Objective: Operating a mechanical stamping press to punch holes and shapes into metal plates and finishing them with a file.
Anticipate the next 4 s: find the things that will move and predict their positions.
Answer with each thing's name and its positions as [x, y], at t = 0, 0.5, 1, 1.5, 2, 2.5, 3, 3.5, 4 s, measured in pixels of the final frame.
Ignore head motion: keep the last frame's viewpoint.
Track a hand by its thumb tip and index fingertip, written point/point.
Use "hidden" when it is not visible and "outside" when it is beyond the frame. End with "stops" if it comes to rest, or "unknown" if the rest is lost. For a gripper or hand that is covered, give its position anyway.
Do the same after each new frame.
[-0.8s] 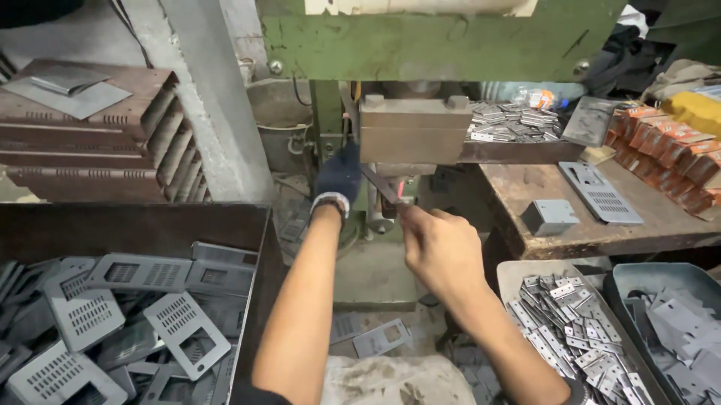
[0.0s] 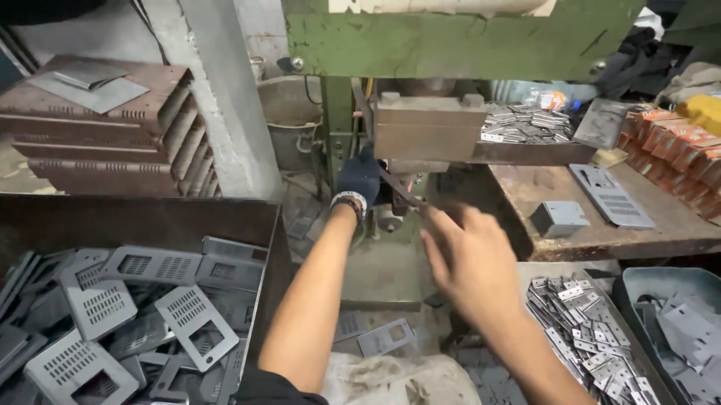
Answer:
flat metal file with white handle: [418, 205] [420, 208] [428, 209] [428, 210] [413, 201] [448, 206] [462, 206] [435, 205] [420, 205]
left hand: [374, 158]/[372, 152] [374, 163]/[367, 165] [366, 153]/[367, 164] [360, 156]/[362, 169] [348, 185]/[345, 175] [368, 203]/[365, 189] [381, 199]/[379, 186] [363, 200]/[359, 185] [348, 208]/[344, 189]

